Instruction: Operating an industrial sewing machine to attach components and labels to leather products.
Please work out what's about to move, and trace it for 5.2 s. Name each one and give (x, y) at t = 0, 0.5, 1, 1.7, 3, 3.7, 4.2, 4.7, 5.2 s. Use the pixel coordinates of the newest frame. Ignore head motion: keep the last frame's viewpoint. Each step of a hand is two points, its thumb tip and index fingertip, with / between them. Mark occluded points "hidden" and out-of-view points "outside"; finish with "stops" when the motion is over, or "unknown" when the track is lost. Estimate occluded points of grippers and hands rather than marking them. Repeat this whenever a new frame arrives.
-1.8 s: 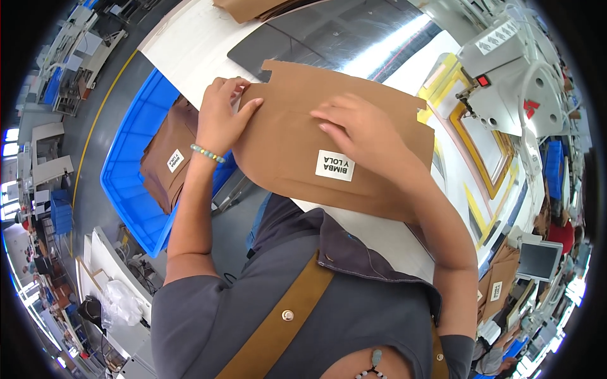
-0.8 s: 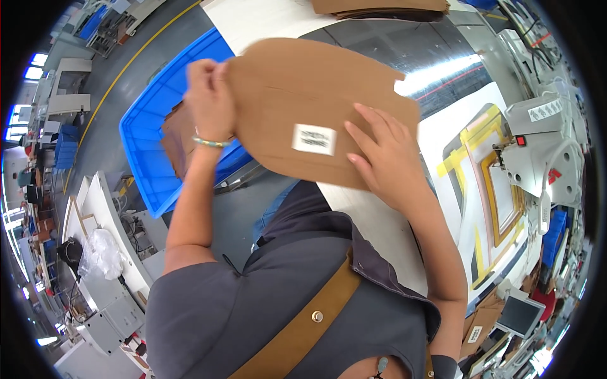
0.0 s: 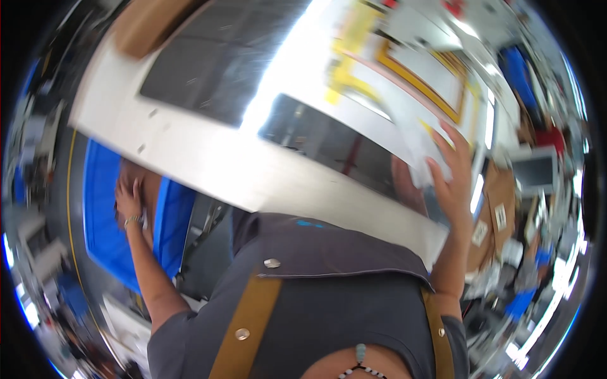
white translucent strip: (406, 123) (402, 114) (424, 132) (424, 124) (440, 118) (424, 161) (422, 158) (421, 146) (425, 118)
left hand: (138, 182)/(122, 175) (93, 99)/(95, 87) (366, 129)/(398, 99) (382, 127)/(392, 102) (398, 103)/(410, 95) (373, 155)/(405, 144) (380, 150)/(391, 137) (375, 136)/(395, 124) (365, 94)/(386, 84)
right hand: (429, 163)/(435, 134) (406, 163)/(407, 130) (426, 165)/(437, 140) (421, 144)/(430, 124) (440, 128)/(439, 117) (411, 185)/(423, 163) (407, 179)/(425, 156) (423, 160)/(425, 150) (440, 141)/(448, 126)

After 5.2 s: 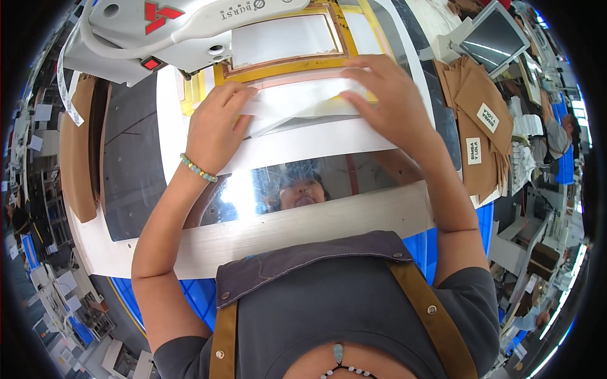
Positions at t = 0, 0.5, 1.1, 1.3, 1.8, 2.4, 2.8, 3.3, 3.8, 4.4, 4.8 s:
white translucent strip: (296, 102) (284, 108) (303, 99) (300, 94) (285, 102) (279, 99) (279, 104) (275, 101) (331, 70) (250, 60) (288, 57)
left hand: (246, 116)/(253, 92) (238, 116)/(246, 109) (258, 139)/(262, 134) (276, 128)/(276, 118) (238, 112)/(234, 105) (234, 139)/(231, 135) (237, 145)/(235, 139) (258, 125)/(255, 116) (227, 107)/(226, 101) (241, 121)/(224, 88) (245, 118)/(224, 85)
right hand: (346, 99)/(343, 76) (325, 141)/(317, 103) (355, 88)/(346, 80) (341, 78)/(331, 69) (354, 80)/(346, 72) (361, 114)/(360, 85) (358, 116)/(358, 84) (328, 88)/(315, 60) (293, 52)/(296, 53) (260, 61)/(258, 61) (257, 49)/(252, 45)

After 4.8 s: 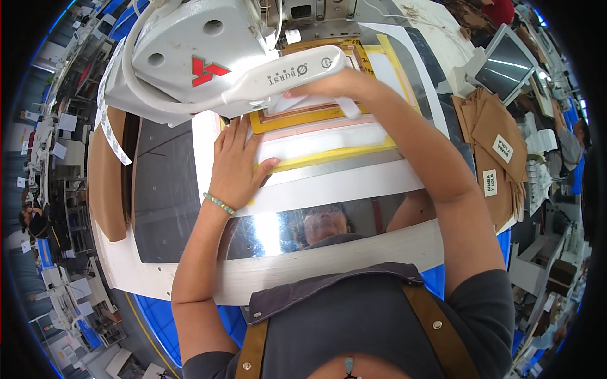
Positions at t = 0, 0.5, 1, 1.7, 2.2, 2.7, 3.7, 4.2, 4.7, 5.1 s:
white translucent strip: (318, 100) (319, 91) (318, 90) (301, 96) hidden hidden hidden hidden hidden hidden
plain brown leather panel: hidden hidden hidden hidden hidden (109, 176) (179, 171) (190, 156) (309, 95) (321, 90)
left hand: (279, 159)/(258, 125) (273, 159)/(257, 129) (272, 159)/(257, 128) (276, 157)/(260, 128) (277, 154)/(260, 124) (122, 148)/(117, 145) (195, 212)/(194, 201) (158, 219)/(157, 209) (230, 144)/(238, 127) (225, 150)/(230, 136)
right hand: (289, 93)/(283, 87) (359, 93)/(359, 93) (362, 93)/(358, 96) (332, 81)/(317, 84) (323, 103)/(315, 95) (380, 75)/(368, 66) (268, 170)/(258, 166) (271, 162)/(269, 161) (399, 121)/(397, 120) (405, 118)/(399, 109)

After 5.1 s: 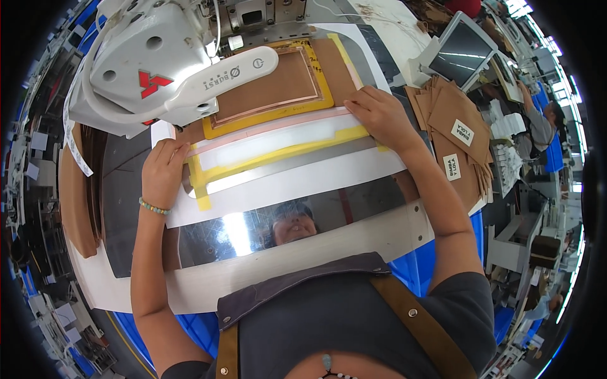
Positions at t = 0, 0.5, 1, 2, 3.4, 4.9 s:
plain brown leather panel: (270, 92) (265, 92) (261, 98) (283, 77) stops
brown pocket piece with white label: (460, 123) (460, 123) (460, 123) (460, 123) (259, 89) (242, 92)
left hand: (183, 158)/(187, 145) (180, 160)/(185, 146) (199, 169)/(190, 141) (187, 171)/(185, 141) (189, 144)/(193, 119) (201, 103)/(206, 90)
right hand: (358, 112)/(351, 104) (361, 113)/(357, 107) (362, 127)/(358, 101) (365, 122)/(368, 99) (264, 73)/(256, 71) (235, 114)/(220, 119)

